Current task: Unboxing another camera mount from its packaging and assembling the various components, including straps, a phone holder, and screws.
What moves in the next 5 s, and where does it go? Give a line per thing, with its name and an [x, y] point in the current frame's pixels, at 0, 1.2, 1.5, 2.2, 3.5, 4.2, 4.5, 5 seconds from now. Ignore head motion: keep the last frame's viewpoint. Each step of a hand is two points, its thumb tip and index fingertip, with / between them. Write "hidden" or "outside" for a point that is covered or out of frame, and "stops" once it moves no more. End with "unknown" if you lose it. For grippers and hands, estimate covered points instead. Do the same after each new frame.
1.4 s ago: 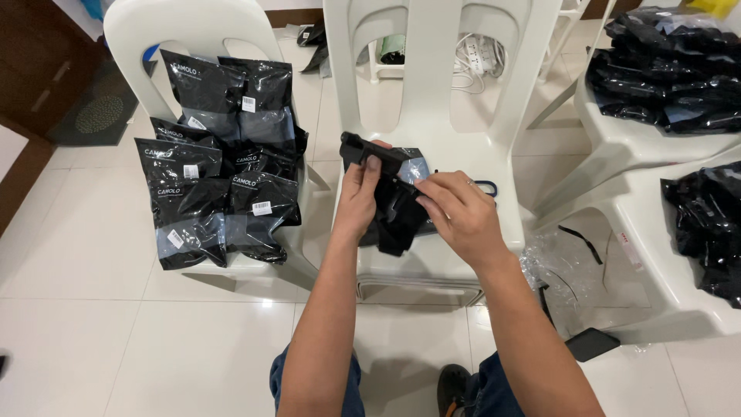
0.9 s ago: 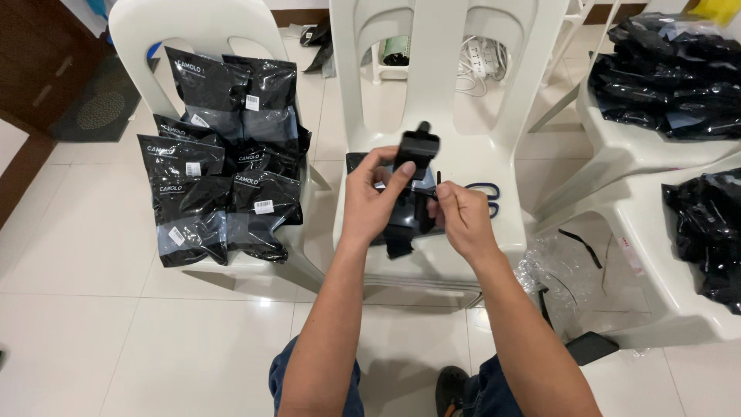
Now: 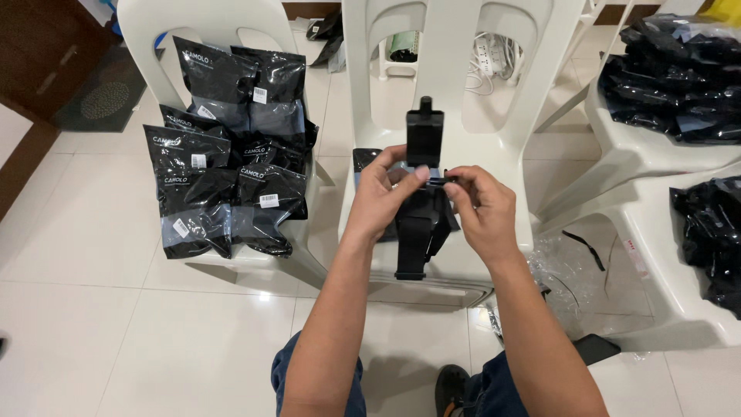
left hand: [426, 171]/[419, 148] [425, 192]/[416, 143] [418, 185]/[410, 141] [420, 192]/[415, 145] [429, 199]/[424, 149] [420, 189]/[414, 144] [427, 208]/[423, 148] [425, 200]/[418, 148]
right hand: [451, 181]/[449, 178] [470, 183]/[458, 192] [456, 197]/[461, 170] [459, 197]/[459, 184] [475, 186]/[460, 215] [454, 193]/[460, 181] [455, 202]/[457, 189] [452, 195]/[452, 179]

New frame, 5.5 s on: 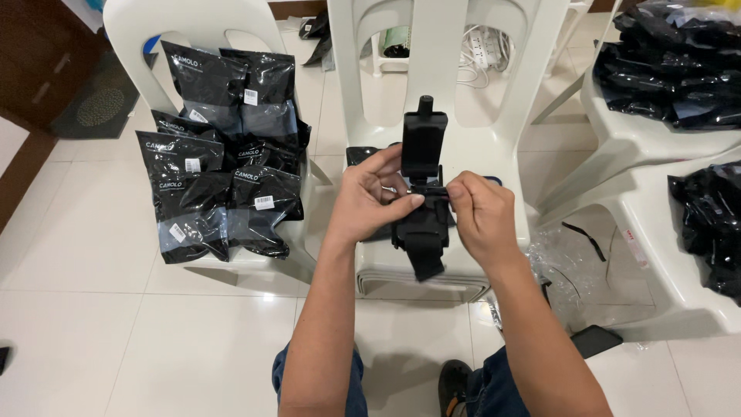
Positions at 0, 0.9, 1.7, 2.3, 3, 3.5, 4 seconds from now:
black head strap mount with phone holder: [423, 191] [406, 188] [411, 192] [417, 198] [406, 198] [417, 186] [416, 187]
left hand: [417, 200]/[411, 146] [407, 194]/[401, 142] [422, 200]/[415, 139] [426, 208]/[420, 141] [405, 199]/[398, 135] [423, 225]/[417, 134] [428, 222]/[417, 128]
right hand: [454, 179]/[449, 201] [433, 194]/[432, 177] [442, 185]/[439, 198] [446, 189]/[441, 202] [420, 206]/[423, 213] [450, 189]/[445, 199] [440, 186]/[431, 211]

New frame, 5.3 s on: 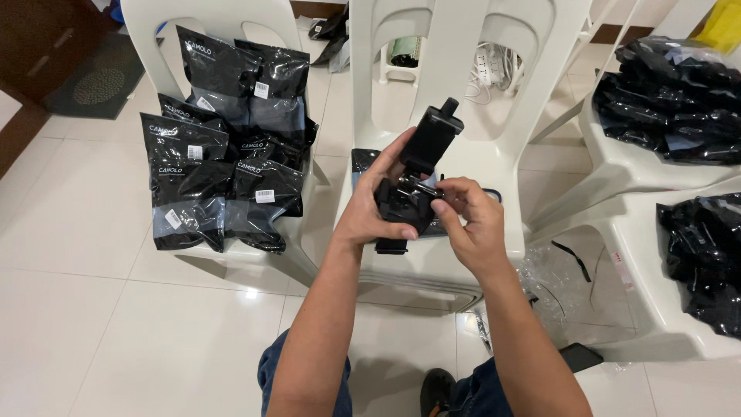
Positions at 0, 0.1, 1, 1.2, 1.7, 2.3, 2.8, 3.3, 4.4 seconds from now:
black head strap mount with phone holder: [413, 183] [417, 186] [397, 225] [387, 222] [392, 221] [421, 205] [425, 200] [439, 187] [423, 200]
left hand: [421, 247]/[412, 134] [426, 244]/[416, 133] [372, 262]/[426, 193] [363, 258]/[415, 192] [383, 271]/[417, 194] [401, 262]/[421, 155] [412, 190]/[421, 161] [449, 234]/[436, 139] [427, 238]/[428, 148]
right hand: [438, 201]/[441, 186] [432, 199]/[433, 186] [479, 196]/[468, 214] [463, 217]/[463, 200] [479, 192]/[462, 191] [457, 197]/[483, 172] [444, 196]/[468, 159] [459, 186]/[463, 172] [461, 188]/[504, 146]

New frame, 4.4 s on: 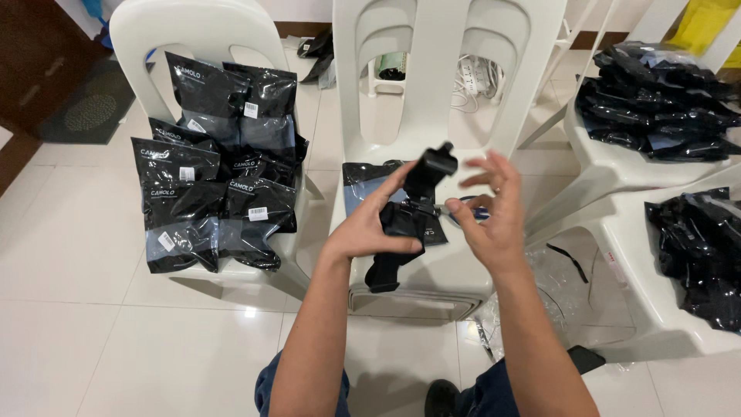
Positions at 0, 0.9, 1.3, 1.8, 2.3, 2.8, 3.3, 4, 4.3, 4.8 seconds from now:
black head strap mount with phone holder: [413, 211] [418, 180] [429, 192] [423, 229] [416, 224] [437, 236] [454, 220] [421, 182] [423, 196] [429, 210]
left hand: [419, 248]/[416, 159] [396, 183]/[397, 179] [418, 183]/[422, 195] [427, 257]/[442, 167] [426, 239]/[429, 195] [446, 201]/[428, 204] [417, 251]/[418, 257] [350, 231]/[354, 230] [347, 244]/[348, 248] [410, 244]/[389, 185]
right hand: [450, 197]/[489, 154] [453, 194]/[458, 168] [446, 208]/[461, 176] [461, 202]/[457, 195] [408, 243]/[435, 189] [457, 192]/[462, 184] [479, 170]/[498, 166] [458, 111]/[481, 116] [469, 120]/[487, 130] [475, 157]/[493, 156]

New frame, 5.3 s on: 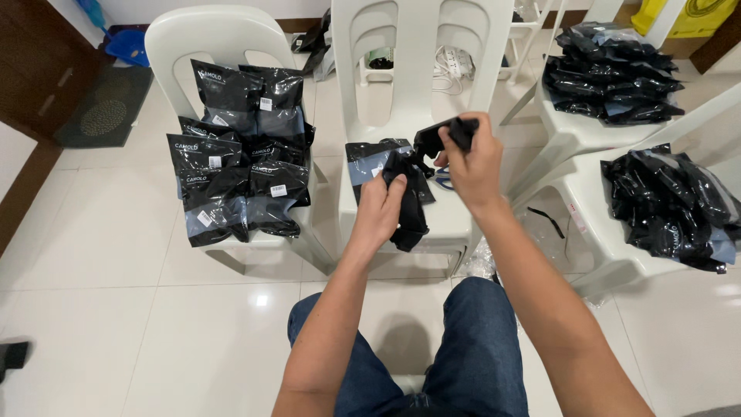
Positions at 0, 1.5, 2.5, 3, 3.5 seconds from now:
black head strap mount with phone holder: [417, 170] [421, 177] [423, 184] [396, 194] [407, 203]
left hand: [397, 172]/[401, 195] [411, 179]/[406, 208] [409, 184]/[409, 206] [384, 158]/[388, 137] [392, 172]/[406, 149]
right hand: [445, 129]/[455, 127] [454, 136]/[460, 130] [445, 174]/[463, 165] [416, 185]/[418, 171] [426, 204]/[435, 191]

